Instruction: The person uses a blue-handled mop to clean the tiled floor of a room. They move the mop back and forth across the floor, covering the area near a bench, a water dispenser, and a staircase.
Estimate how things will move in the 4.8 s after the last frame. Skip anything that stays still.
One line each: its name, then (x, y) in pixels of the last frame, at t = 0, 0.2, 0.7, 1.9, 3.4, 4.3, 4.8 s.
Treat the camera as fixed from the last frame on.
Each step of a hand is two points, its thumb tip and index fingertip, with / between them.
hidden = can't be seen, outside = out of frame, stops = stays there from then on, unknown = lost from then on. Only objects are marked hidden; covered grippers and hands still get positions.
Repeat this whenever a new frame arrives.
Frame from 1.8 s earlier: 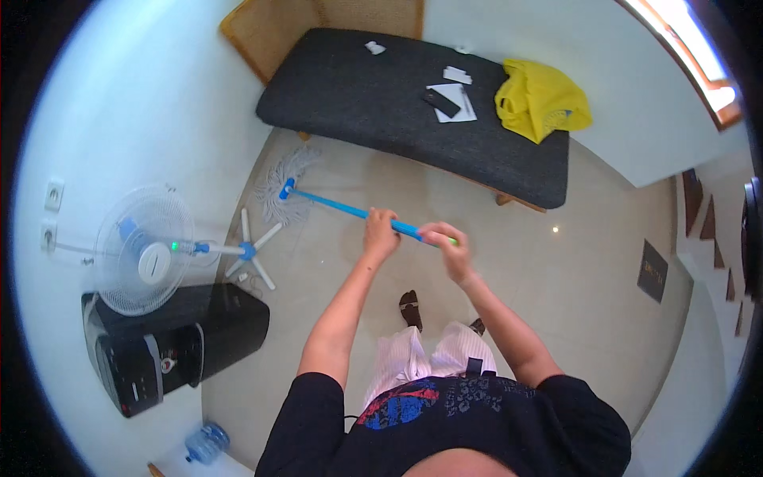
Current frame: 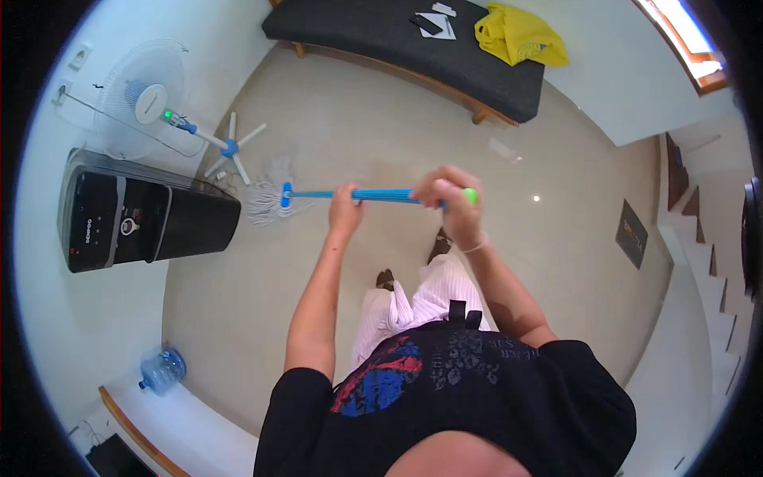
blue-handled string mop: (352, 194) (347, 215) (508, 256) (474, 277) (496, 254) (364, 297) (513, 281)
left hand: (371, 196)/(364, 190) (372, 212)/(361, 212) (525, 265)/(518, 262) (490, 262)/(483, 262) (511, 263)/(501, 260) (372, 281)/(370, 280) (519, 267)/(518, 265)
right hand: (456, 177)/(450, 192) (433, 225)/(435, 241) (578, 369)/(574, 366) (544, 373)/(550, 371) (567, 347)/(559, 349) (450, 298)/(450, 310) (621, 341)/(603, 345)

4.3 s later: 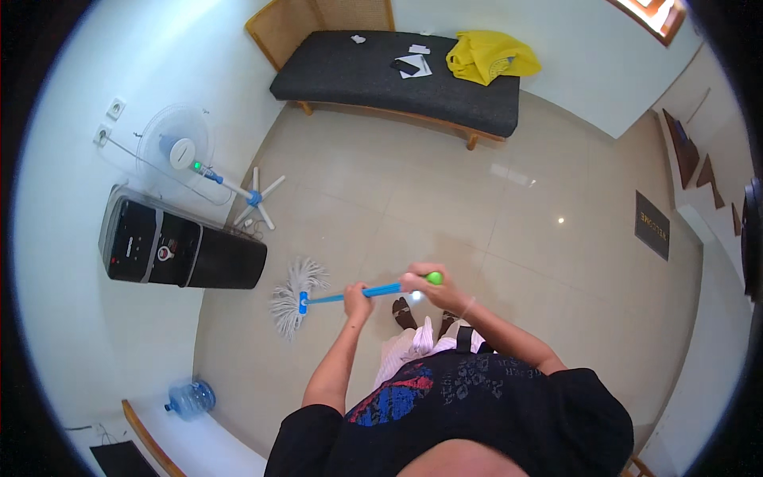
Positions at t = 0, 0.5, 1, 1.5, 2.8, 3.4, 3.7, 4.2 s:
blue-handled string mop: (353, 296) (479, 261) (487, 279) (351, 346) (434, 387) (326, 367) (363, 380) (418, 400)
left hand: (371, 292)/(369, 291) (502, 259)/(502, 258) (507, 283)/(506, 281) (384, 337)/(373, 324) (508, 386)/(505, 383) (391, 379)/(392, 368) (441, 383)/(445, 377) (509, 417)/(507, 412)
right hand: (409, 275)/(415, 289) (594, 287)/(581, 302) (601, 318)/(584, 330) (407, 365)/(408, 371) (541, 425)/(542, 412) (397, 388)/(393, 377) (464, 405)/(456, 392) (532, 437)/(533, 420)

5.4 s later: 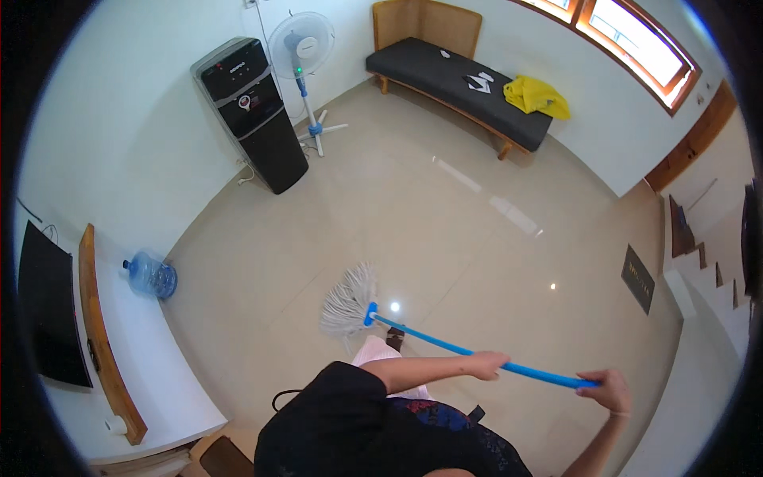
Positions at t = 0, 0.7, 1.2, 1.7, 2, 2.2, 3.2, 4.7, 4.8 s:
blue-handled string mop: (459, 351) (341, 313) (216, 239) (227, 291) (260, 323) (235, 317) (267, 315) (334, 357) (356, 363)
left hand: (495, 378)/(505, 364) (404, 347)/(407, 342) (261, 317)/(247, 296) (287, 315)/(272, 286) (327, 337)/(328, 325) (293, 321)/(290, 320) (339, 315)/(328, 320) (392, 393)/(390, 391) (402, 414)/(400, 411)
right hand: (577, 395)/(580, 377) (436, 363)/(438, 349) (251, 254)/(256, 251) (299, 309)/(298, 295) (328, 333)/(330, 316) (276, 319)/(279, 308) (299, 336)/(300, 321) (393, 445)/(404, 427) (398, 472)/(413, 456)

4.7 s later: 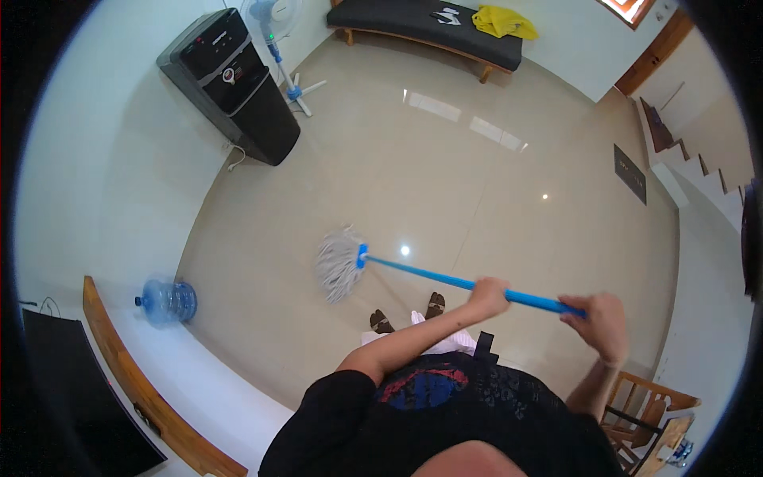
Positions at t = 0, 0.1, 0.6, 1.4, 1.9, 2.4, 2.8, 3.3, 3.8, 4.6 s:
blue-handled string mop: (451, 280) (469, 279) (401, 217) (521, 276) (517, 218) (521, 214) (530, 208) (506, 111) (519, 119) (497, 57)
left hand: (503, 298)/(499, 297) (516, 315)/(513, 313) (444, 272)/(453, 252) (555, 344)/(565, 343) (531, 282)/(536, 278) (535, 290)/(537, 285) (544, 297)/(549, 290) (530, 169)/(529, 167) (561, 181)/(557, 177) (540, 95)/(540, 94)
right hand: (560, 321)/(562, 301) (564, 350)/(568, 330) (463, 274)/(461, 262) (573, 359)/(579, 347) (545, 292)/(545, 284) (550, 297)/(550, 286) (570, 293)/(570, 284) (538, 158)/(536, 156) (574, 170)/(573, 169) (553, 79)/(550, 78)

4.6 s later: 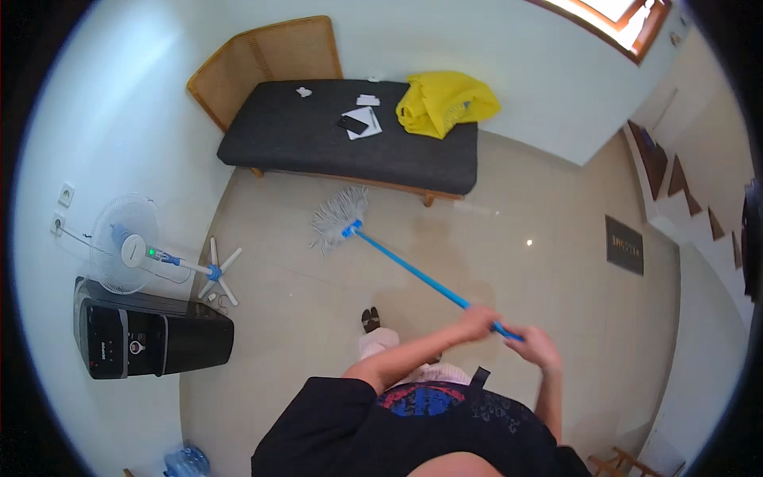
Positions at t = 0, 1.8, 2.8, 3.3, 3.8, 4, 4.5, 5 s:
blue-handled string mop: (420, 275) (534, 377) (558, 203) (595, 283) (611, 229) (614, 208) (612, 279) (603, 245)
left hand: (491, 329)/(491, 326) (530, 439)/(531, 433) (563, 267)/(573, 250) (589, 361)/(595, 357) (607, 287)/(616, 271) (605, 275)/(612, 257) (619, 340)/(629, 333) (619, 293)/(619, 288)
right hand: (507, 344)/(505, 329) (549, 474)/(556, 466) (578, 264)/(578, 259) (612, 365)/(612, 361) (615, 280)/(614, 278) (613, 249)/(612, 247) (653, 349)/(652, 341) (648, 299)/(647, 292)

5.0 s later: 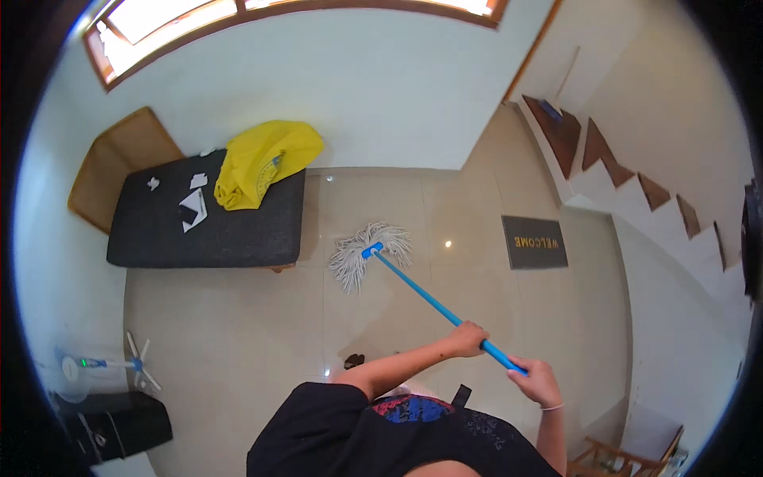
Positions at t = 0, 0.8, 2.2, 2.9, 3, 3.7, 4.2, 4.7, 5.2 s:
blue-handled string mop: (435, 304) (406, 267) (450, 232) (401, 377) (376, 408) (384, 441) (528, 414) (462, 440) outside
left hand: (480, 352)/(479, 345) (448, 339)/(451, 315) (451, 346)/(454, 328) (425, 410)/(422, 388) (416, 422)/(407, 398) (428, 431)/(433, 420) (540, 434)/(540, 431) (497, 433)/(496, 432) (393, 465)/(387, 468)
right hand: (508, 375)/(510, 360) (477, 326)/(478, 315) (484, 286)/(484, 283) (478, 430)/(474, 406) (469, 451)/(461, 431) (473, 467)/(467, 459) (562, 471)/(567, 459) (536, 470)/(538, 457) outside

